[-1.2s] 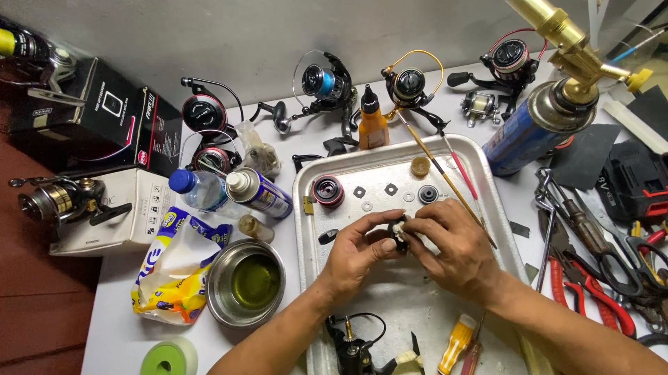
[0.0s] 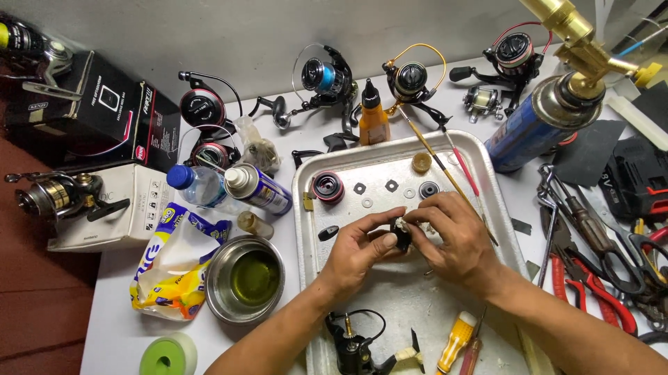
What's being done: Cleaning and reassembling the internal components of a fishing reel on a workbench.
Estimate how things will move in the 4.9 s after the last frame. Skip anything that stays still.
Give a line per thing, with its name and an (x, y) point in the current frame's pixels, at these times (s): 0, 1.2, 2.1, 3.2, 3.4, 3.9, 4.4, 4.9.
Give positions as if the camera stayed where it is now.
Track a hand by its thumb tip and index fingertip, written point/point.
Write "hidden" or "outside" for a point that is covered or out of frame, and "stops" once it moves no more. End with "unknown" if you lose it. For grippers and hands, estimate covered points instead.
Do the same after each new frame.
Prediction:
small black reel side cover: (401, 235) (401, 232) (401, 234) (401, 232) (400, 231) (399, 228) (388, 223) (398, 234)
stained white cleaning rag: (405, 226) (402, 233) (421, 228) (425, 228) (419, 230) (413, 230) (421, 248) (423, 262)
left hand: (399, 238)/(403, 208) (396, 233)/(400, 206) (404, 245)/(403, 211) (408, 250)/(400, 216) (403, 247)/(397, 215) (402, 245)/(397, 212) (377, 227)/(381, 200) (401, 251)/(396, 216)
right hand: (409, 222)/(408, 218) (405, 232)/(404, 229) (406, 226)/(407, 224) (409, 222)/(411, 219) (404, 229)/(406, 226) (403, 230)/(402, 227) (425, 220)/(427, 215) (405, 237)/(400, 233)

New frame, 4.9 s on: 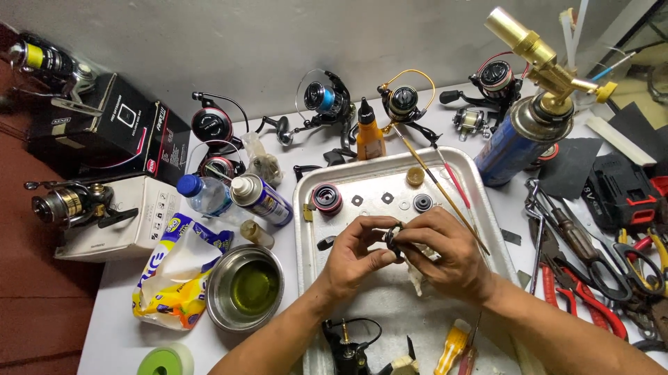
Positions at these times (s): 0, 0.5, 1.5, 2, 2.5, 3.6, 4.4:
stained white cleaning rag: (416, 265) (416, 245) (412, 260) (410, 268) (375, 250) (373, 250) (405, 244)

